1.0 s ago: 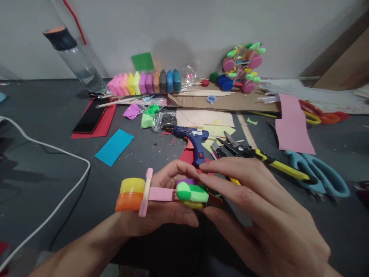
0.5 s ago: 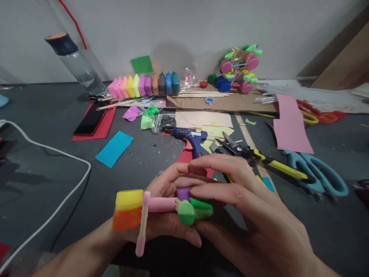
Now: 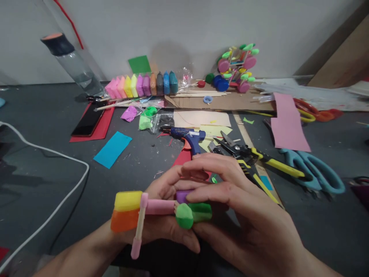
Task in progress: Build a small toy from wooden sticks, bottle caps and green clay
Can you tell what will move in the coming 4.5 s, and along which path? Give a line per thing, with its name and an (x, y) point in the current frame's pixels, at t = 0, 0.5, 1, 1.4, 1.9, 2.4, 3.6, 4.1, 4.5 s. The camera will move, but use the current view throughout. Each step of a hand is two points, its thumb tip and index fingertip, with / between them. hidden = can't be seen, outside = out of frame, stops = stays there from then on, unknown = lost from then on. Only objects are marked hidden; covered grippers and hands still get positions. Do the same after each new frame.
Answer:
toy bike of sticks, bottle caps and green clay: (163, 209) (161, 199) (195, 157) (204, 172) (205, 179) (204, 179) (201, 177) (202, 174) (204, 178)
left hand: (211, 258)/(204, 176) (196, 230)/(203, 164) (192, 178)/(191, 183) (195, 177)/(203, 161) (194, 185)/(205, 172) (187, 179)/(200, 175) (189, 177)/(196, 172) (178, 178)/(192, 163) (180, 184)/(193, 169)
right hand: (191, 216)/(184, 199) (184, 212)/(185, 182) (204, 169)/(211, 158) (210, 182)/(209, 164) (207, 187)/(205, 168) (206, 186)/(205, 167) (204, 185)/(202, 166) (206, 185)/(209, 163) (205, 180)/(210, 168)

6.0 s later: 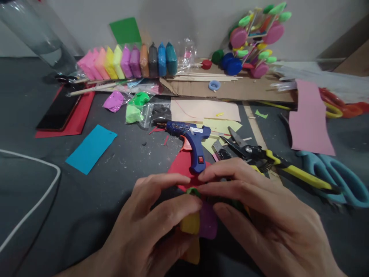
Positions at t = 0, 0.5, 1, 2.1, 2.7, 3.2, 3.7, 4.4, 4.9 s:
toy bike of sticks, bottle caps and green clay: (197, 219) (201, 213) (203, 214) (203, 212) (203, 214) (203, 214) (202, 215) (201, 211) (198, 215)
left hand: (186, 222)/(199, 203) (194, 224)/(196, 201) (200, 230)/(198, 199) (195, 224)/(196, 187) (198, 230)/(199, 198) (197, 226)/(198, 196) (198, 229)/(199, 197) (198, 240)/(190, 182) (177, 238)/(180, 224)
right hand: (211, 195)/(198, 194) (214, 191)/(200, 193) (213, 195)/(201, 190) (228, 184)/(216, 193) (220, 189)/(217, 206) (217, 195)/(209, 205) (212, 203)/(200, 198) (202, 218)/(211, 209) unknown

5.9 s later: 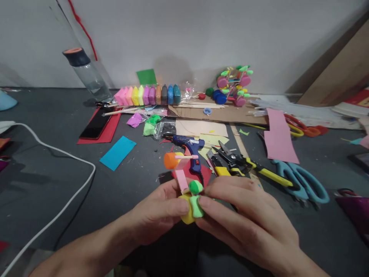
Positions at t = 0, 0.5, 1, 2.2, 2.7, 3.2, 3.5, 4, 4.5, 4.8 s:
toy bike of sticks, bottle caps and green clay: (187, 189) (185, 187) (183, 185) (182, 184) (177, 179) (177, 178) (177, 178) (177, 180) stops
left hand: (196, 205)/(208, 185) (195, 208)/(203, 189) (193, 204)/(201, 190) (191, 196)/(204, 186) (192, 192)/(196, 180) (189, 193)/(196, 177) (188, 190)/(196, 176) (189, 191)/(195, 177) (192, 193)/(197, 176) (192, 199)/(199, 177)
right hand: (205, 209)/(200, 201) (196, 207)/(198, 204) (193, 204)/(195, 195) (193, 211)/(197, 195) (192, 196)/(196, 194) (191, 195)/(195, 190) (194, 191)/(194, 187) (193, 190)/(194, 187) (197, 187)/(196, 186) (196, 190)/(194, 188)

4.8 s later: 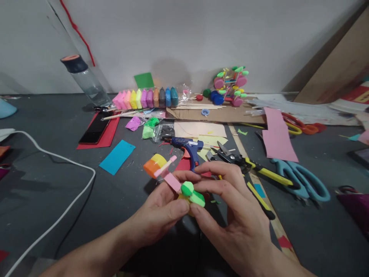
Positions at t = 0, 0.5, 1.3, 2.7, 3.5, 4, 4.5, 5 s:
toy bike of sticks, bottle caps and green clay: (176, 184) (177, 186) (181, 189) (175, 184) (157, 172) (156, 177) (165, 179) (165, 182)
yellow utility knife: (220, 177) (220, 177) (220, 177) hidden (235, 196) (225, 175) (213, 198) (215, 196)
left hand: (190, 202)/(197, 180) (187, 200)/(200, 180) (192, 201)/(209, 188) (179, 188)/(198, 179) (156, 160)/(170, 177) (155, 154)/(168, 175) (161, 157)/(175, 179) (167, 159)/(178, 186)
right hand: (195, 193)/(192, 191) (196, 208)/(195, 195) (197, 205)/(196, 200) (185, 215)/(194, 183) (222, 164)/(226, 168) (220, 177)/(232, 182) (220, 208)/(204, 184) (225, 199)/(206, 183)

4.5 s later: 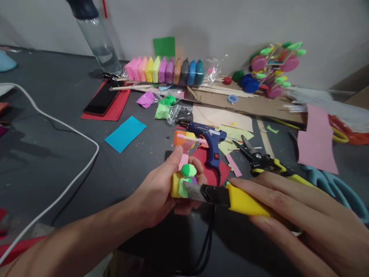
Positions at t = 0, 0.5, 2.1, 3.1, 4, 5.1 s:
toy bike of sticks, bottle caps and green clay: (186, 168) (188, 173) (191, 177) (189, 174) (187, 168) (189, 169)
yellow utility knife: (245, 202) (246, 199) (243, 201) (238, 202) (253, 159) (275, 129)
left hand: (182, 141)/(200, 171) (195, 145)/(203, 180) (200, 150)/(201, 188) (193, 151)/(201, 185) (183, 145)/(202, 172) (193, 144)/(206, 170)
right hand: (253, 216)/(237, 184) (260, 206)/(239, 183) (258, 207)/(237, 186) (245, 210)/(230, 190) (250, 165)/(256, 157) (280, 137)/(287, 142)

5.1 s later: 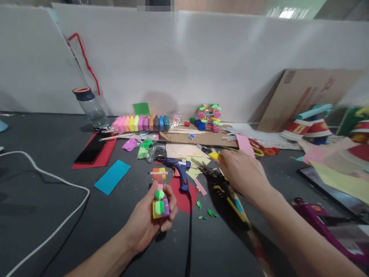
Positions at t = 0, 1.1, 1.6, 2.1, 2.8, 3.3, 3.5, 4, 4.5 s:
toy bike of sticks, bottle caps and green clay: (160, 195) (198, 186) (198, 188) (192, 180) stops
yellow utility knife: (215, 156) (224, 160) stops
left hand: (160, 177)/(170, 193) (194, 166)/(206, 183) (202, 167)/(206, 186) (187, 165)/(194, 172) (205, 189)/(205, 177) (204, 185)/(203, 176) (205, 185)/(206, 177) stops
right hand: (217, 161)/(223, 164) (206, 203)/(206, 199) (209, 203)/(205, 201) (198, 204)/(203, 194) (205, 190)/(208, 188) (205, 188)/(204, 183) (205, 188)/(205, 186) (204, 191)/(204, 185) (206, 192)/(208, 184)

